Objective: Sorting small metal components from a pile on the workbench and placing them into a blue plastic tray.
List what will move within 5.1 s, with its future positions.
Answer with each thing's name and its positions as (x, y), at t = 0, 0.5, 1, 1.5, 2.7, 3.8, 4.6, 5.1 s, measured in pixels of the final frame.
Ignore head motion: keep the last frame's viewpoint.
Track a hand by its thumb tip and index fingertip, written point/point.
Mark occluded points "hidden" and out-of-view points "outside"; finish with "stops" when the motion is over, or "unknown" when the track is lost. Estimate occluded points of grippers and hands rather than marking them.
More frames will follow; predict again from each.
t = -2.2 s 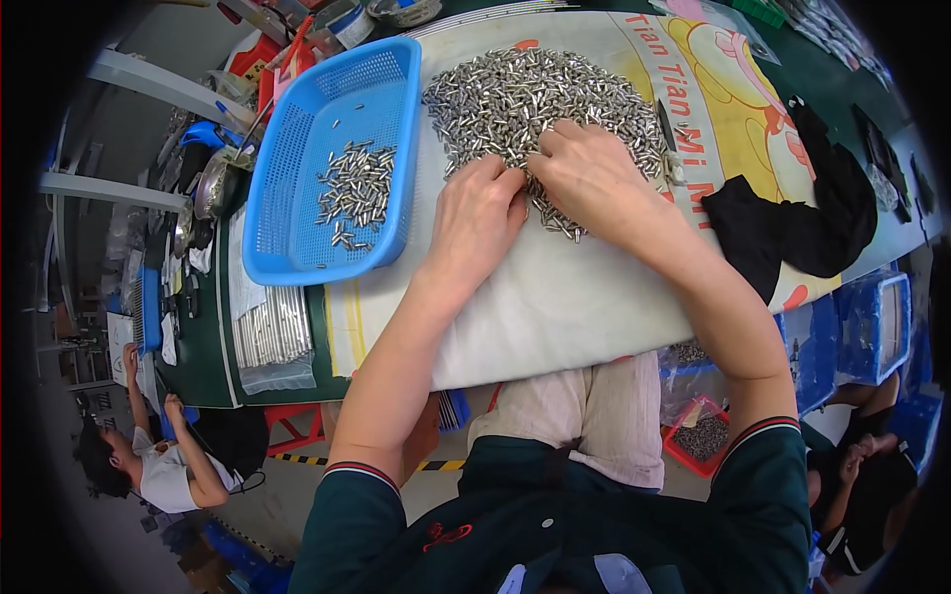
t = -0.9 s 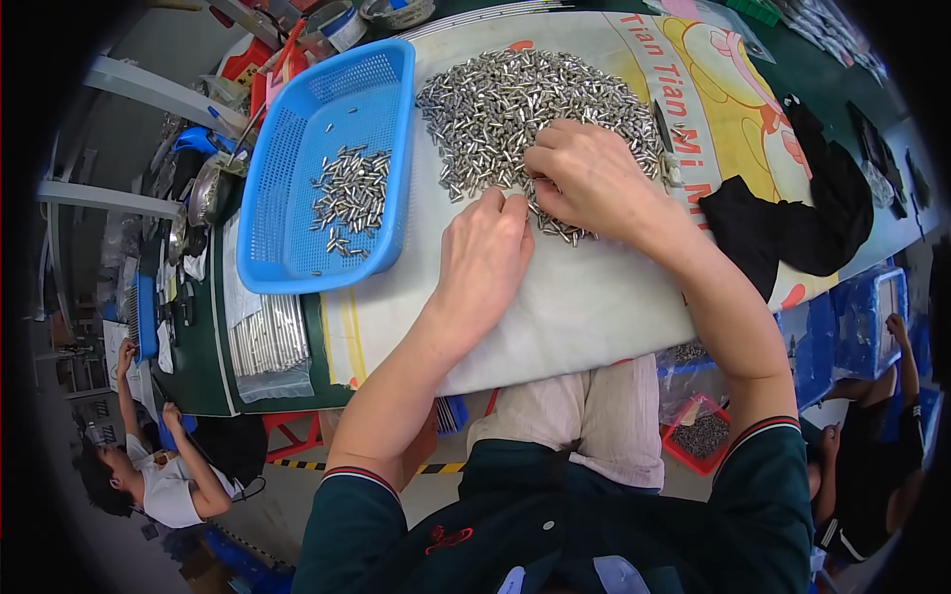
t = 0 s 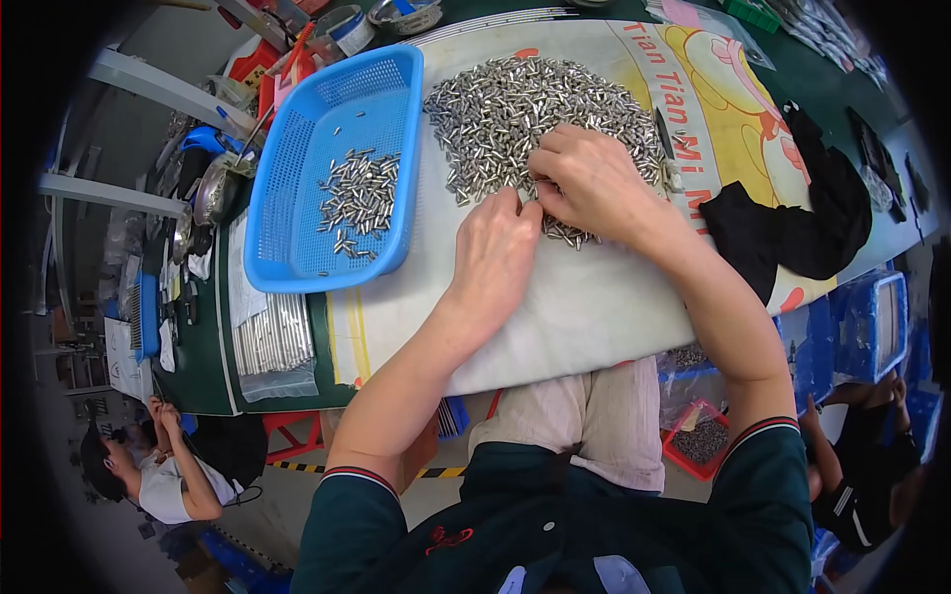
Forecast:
small bunch of silver metal pins: (526, 198) (508, 166) (506, 164) (502, 164) (519, 180) stops
left hand: (519, 229)/(522, 224) (502, 176)/(502, 163) (498, 177)/(495, 158) (498, 178)/(495, 153) (498, 176)/(519, 180) unknown
right hand: (547, 183)/(547, 176) (524, 174)/(523, 161) (520, 173)/(514, 159) (520, 174)/(515, 160) (527, 174)/(530, 182) (530, 169)/(530, 178) (530, 172)/(528, 179) (529, 178)/(529, 184)

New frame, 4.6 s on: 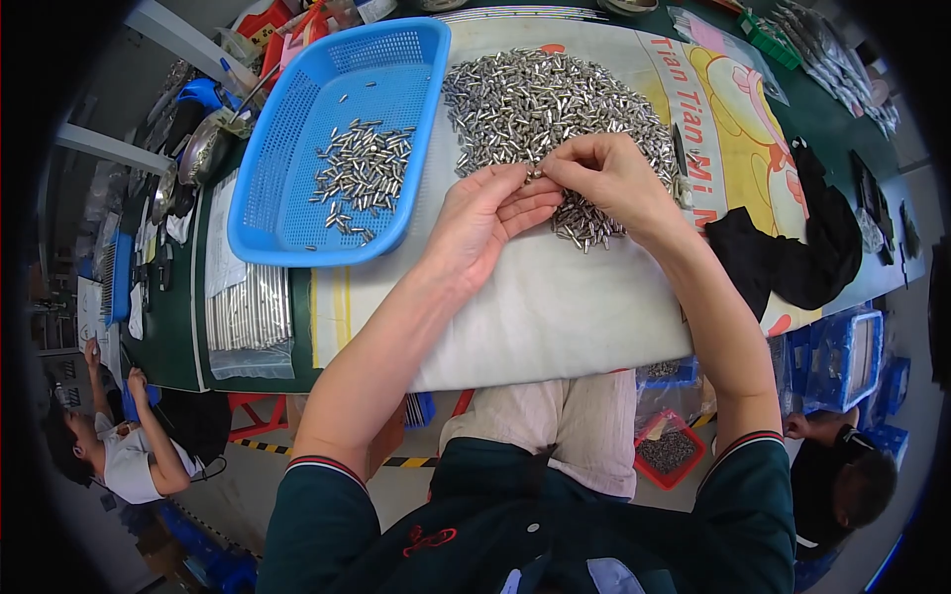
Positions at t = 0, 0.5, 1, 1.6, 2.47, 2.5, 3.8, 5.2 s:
small silver metal pin: hidden hidden hidden hidden hidden hidden (531, 174) (576, 133)
right hand: (547, 167)/(542, 174) (546, 173)/(543, 179) (545, 176)/(541, 179) (540, 174)/(539, 175) (544, 175)/(537, 168) (544, 174)/(537, 167) (537, 176)/(532, 168) (588, 141)/(590, 137)

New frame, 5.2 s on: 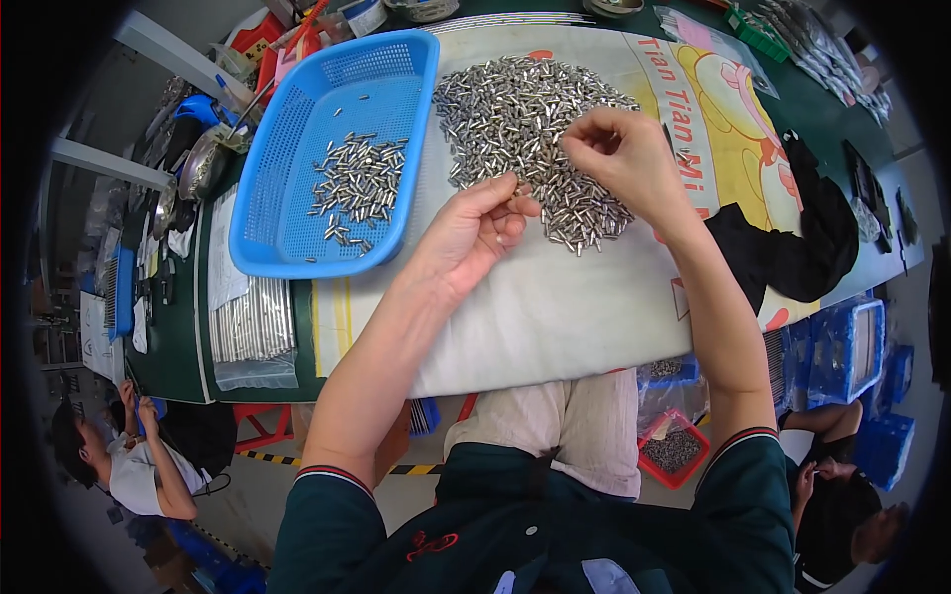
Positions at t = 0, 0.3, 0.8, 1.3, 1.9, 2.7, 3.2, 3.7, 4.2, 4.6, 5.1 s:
small bunch of silver metal pins: (522, 190) (522, 194) (510, 219) (513, 221) (501, 222) (499, 218) (498, 215) hidden hidden hidden hidden
small silver metal pin: (560, 140) (674, 143) hidden hidden hidden hidden hidden hidden hidden hidden hidden
small silver metal pin: hidden hidden hidden hidden (519, 173) (521, 175) (567, 135) (621, 151) hidden hidden hidden
left hand: (504, 176)/(521, 188) (500, 184)/(517, 189) (473, 159)/(533, 172) (457, 142)/(553, 174) (501, 171)/(525, 186) unknown
right hand: (573, 147)/(574, 142) (677, 136)/(686, 136) (533, 183)/(533, 171) (518, 201)/(523, 192) (527, 178)/(526, 173) (526, 176)/(518, 178) (582, 140)/(580, 135) (638, 159)/(638, 150) (557, 188)/(564, 180) (567, 189)/(558, 178) (548, 190)/(550, 187)

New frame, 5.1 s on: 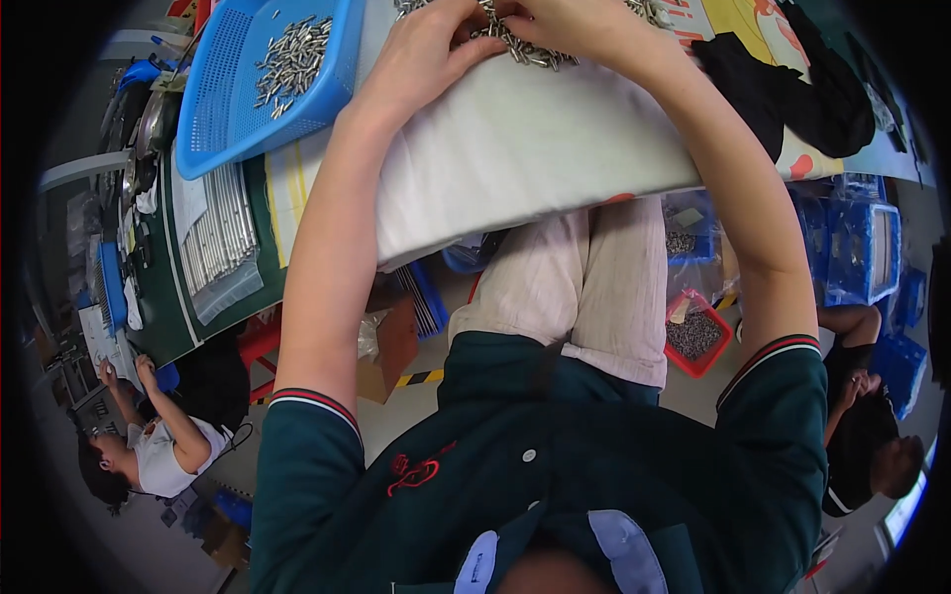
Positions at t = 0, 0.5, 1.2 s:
left hand: (503, 43)/(478, 26) (513, 36)/(500, 22) (499, 30)/(480, 18)

